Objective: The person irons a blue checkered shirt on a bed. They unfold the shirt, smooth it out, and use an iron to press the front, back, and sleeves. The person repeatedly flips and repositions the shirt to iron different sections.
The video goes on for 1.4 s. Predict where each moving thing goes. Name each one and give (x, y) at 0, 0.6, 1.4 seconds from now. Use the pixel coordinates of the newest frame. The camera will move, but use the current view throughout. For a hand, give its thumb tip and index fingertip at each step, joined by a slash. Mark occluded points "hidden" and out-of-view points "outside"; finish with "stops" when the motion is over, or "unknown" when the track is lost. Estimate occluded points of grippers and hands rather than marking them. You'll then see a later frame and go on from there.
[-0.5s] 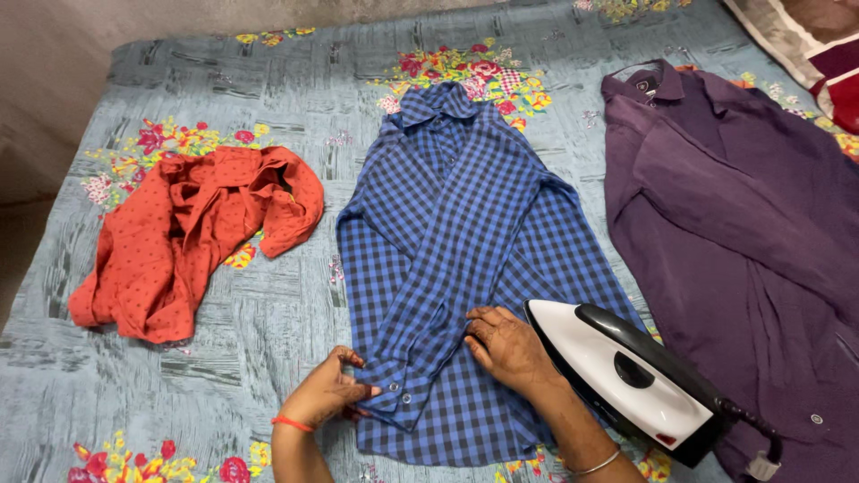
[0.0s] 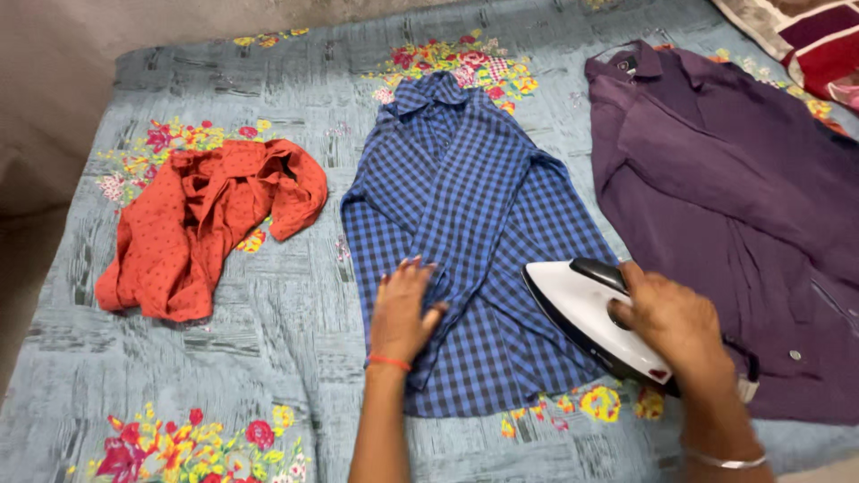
white and black iron: (600, 319) (484, 208) (549, 157)
left hand: (444, 298)/(426, 260) (481, 331)/(466, 278) (479, 338)/(466, 284)
right hand: (612, 306)/(627, 275) (495, 176)/(501, 169) (563, 125)/(566, 116)

